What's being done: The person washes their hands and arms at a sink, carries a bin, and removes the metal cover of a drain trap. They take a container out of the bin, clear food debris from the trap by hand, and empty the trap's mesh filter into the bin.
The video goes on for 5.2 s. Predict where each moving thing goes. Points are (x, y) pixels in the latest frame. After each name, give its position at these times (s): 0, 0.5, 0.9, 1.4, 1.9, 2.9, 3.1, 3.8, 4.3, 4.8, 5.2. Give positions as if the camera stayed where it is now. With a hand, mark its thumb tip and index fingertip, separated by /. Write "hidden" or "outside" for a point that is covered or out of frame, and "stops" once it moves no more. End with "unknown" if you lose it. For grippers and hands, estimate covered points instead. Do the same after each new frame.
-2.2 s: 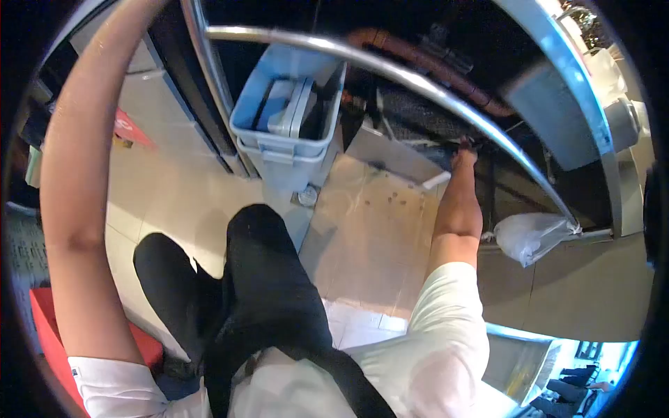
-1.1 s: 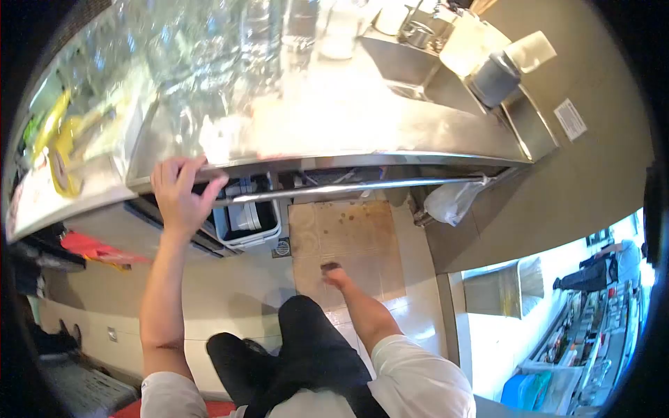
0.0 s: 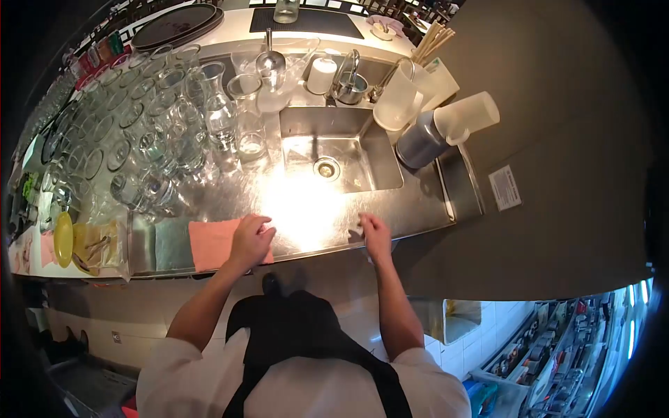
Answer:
chrome faucet handle: (332, 100) (348, 95) hidden hidden hidden hidden hidden hidden hidden hidden hidden
left hand: (271, 232)/(267, 222) (316, 156)/(313, 156) (322, 140)/(323, 140) (323, 123)/(332, 126) (321, 118)/(328, 121) (322, 122)/(328, 125) (322, 119)/(321, 121) (340, 121)/(323, 120) (315, 121)/(322, 121) (337, 119)/(345, 124) (368, 128)/(366, 129)
right hand: (363, 222)/(360, 219) (347, 104)/(348, 95) (332, 126)/(330, 124) (329, 123)/(322, 123) (321, 132)/(317, 134) (314, 119)/(310, 121) (300, 123)/(298, 127) (314, 129)/(312, 133) (322, 122)/(315, 124) (305, 127)/(304, 130) (311, 147)/(310, 146)

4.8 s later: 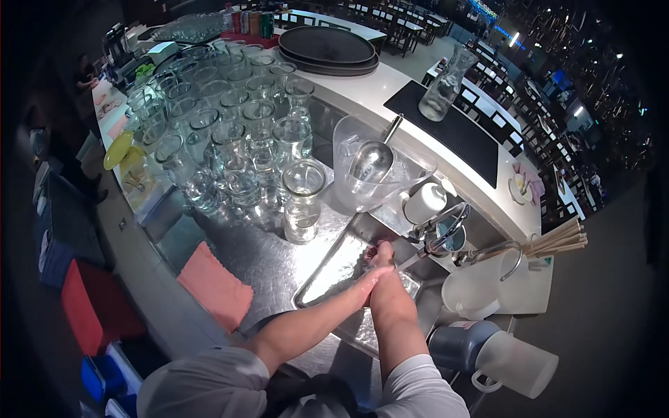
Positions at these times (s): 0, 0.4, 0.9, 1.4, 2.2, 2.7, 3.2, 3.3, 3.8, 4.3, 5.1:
left hand: (393, 270)/(400, 279) (412, 305)/(413, 302) (387, 270)/(387, 273) (395, 264)/(398, 266) (390, 269)/(392, 278) (378, 294)/(379, 289) (386, 277)/(392, 273) (388, 273)/(395, 271) (388, 261)/(396, 253) (394, 272)/(398, 267) (398, 274)/(400, 279)
right hand: (380, 241)/(377, 242) (365, 267)/(367, 263) (372, 274)/(371, 272) (397, 258)/(387, 256) (390, 270)/(385, 268) (374, 265)/(381, 265) (382, 266)/(384, 264) (373, 273)/(384, 265) (384, 262)/(391, 258) (398, 259)/(394, 258) (406, 263)/(389, 258)

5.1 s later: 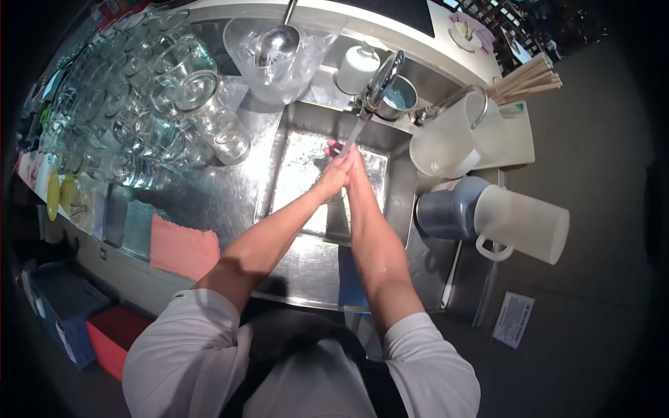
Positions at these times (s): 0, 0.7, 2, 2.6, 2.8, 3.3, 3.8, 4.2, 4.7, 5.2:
chrome faucet handle: (355, 107) (355, 107) (344, 114) (365, 109) stops
left hand: (350, 150)/(356, 156) (348, 164)/(346, 154) (356, 137)/(350, 126) (333, 230)/(355, 208) (336, 226)/(357, 214) (365, 202)/(366, 199) (338, 226)/(346, 217) (332, 238)/(342, 226) (329, 237)/(337, 224) (317, 226)/(325, 213)
right hand: (357, 137)/(338, 138) (329, 147)/(334, 143) (370, 226)/(368, 218) (332, 217)/(335, 209) (330, 211)/(332, 206) (378, 222)/(379, 215) (345, 237)/(354, 233) (329, 249)/(342, 244) (328, 247)/(339, 240) (318, 258)/(330, 248)

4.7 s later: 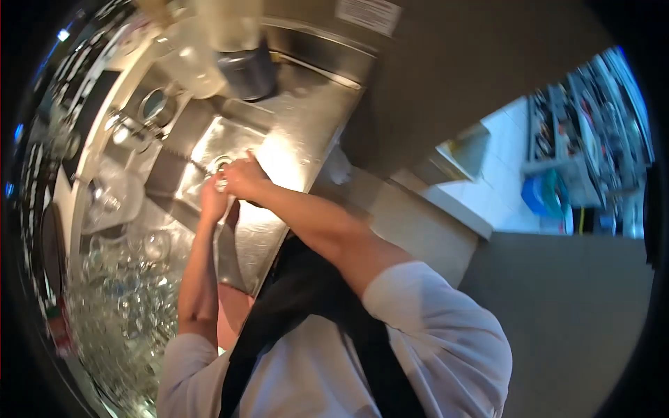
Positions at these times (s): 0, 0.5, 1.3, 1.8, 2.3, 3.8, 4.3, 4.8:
gray bin with plastic liner: (463, 155) (463, 155) (463, 155) (463, 155) (467, 141) (489, 80) (489, 59) (482, 39)
left hand: (231, 187)/(225, 177) (227, 196)/(221, 186) (352, 187)/(349, 183) (425, 189)/(425, 190) (439, 153)/(437, 155) (473, 90)/(471, 91) (476, 70)/(474, 71) (470, 49)/(468, 50)
right hand: (233, 190)/(233, 179) (241, 202)/(238, 189) (426, 244)/(424, 240) (462, 205)/(458, 205) (474, 180)/(468, 181) (496, 111)/(493, 113) (499, 86)/(496, 88) (492, 63)/(489, 65)

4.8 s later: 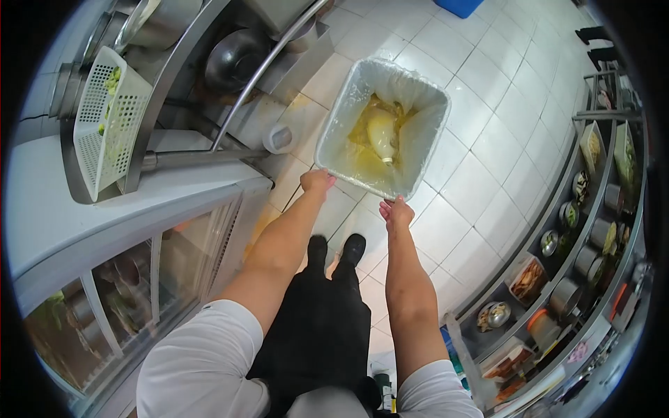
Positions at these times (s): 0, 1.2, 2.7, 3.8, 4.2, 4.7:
gray bin with plastic liner: (383, 129) (393, 58) (407, 44) (405, 11) stops
large steel mixing bowl: (238, 60) (238, 60) (216, 72) (500, 57) (538, 84) (521, 85)
left hand: (327, 169)/(326, 171) (227, 95)/(222, 100) (211, 111)/(210, 111) (416, 35)/(384, 50) unknown
right hand: (399, 195)/(391, 198) (425, 131)/(417, 140) (475, 85)/(474, 96) (540, 144)/(526, 157) (562, 176)/(547, 179) (553, 172)/(538, 180)

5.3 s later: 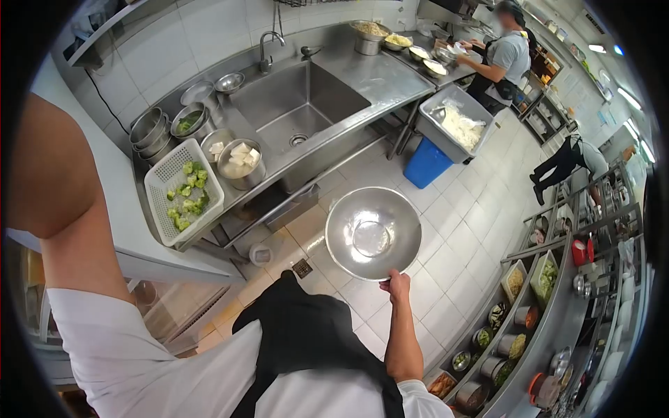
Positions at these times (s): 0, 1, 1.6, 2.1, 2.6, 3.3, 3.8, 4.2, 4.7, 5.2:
large steel mixing bowl: (373, 233) (361, 97) (346, 52) (339, 48) hidden hidden hidden hidden hidden hidden
left hand: (155, 38)/(161, 35) (315, 146)/(319, 150) (238, 230)/(237, 235) (239, 237)/(240, 242) (254, 242)/(253, 244) (218, 283)/(217, 284) (231, 324)/(237, 323) (230, 350)/(235, 350) (225, 351)/(225, 352) (283, 307)/(284, 302)
right hand: (390, 271)/(386, 274) (378, 130)/(373, 133) (356, 66)/(354, 70) (353, 60)/(348, 69) (339, 193)/(338, 199) (333, 324)/(327, 331) (375, 356)/(365, 364) (395, 363)/(383, 373) (382, 356)/(375, 367) (341, 320)/(341, 318)

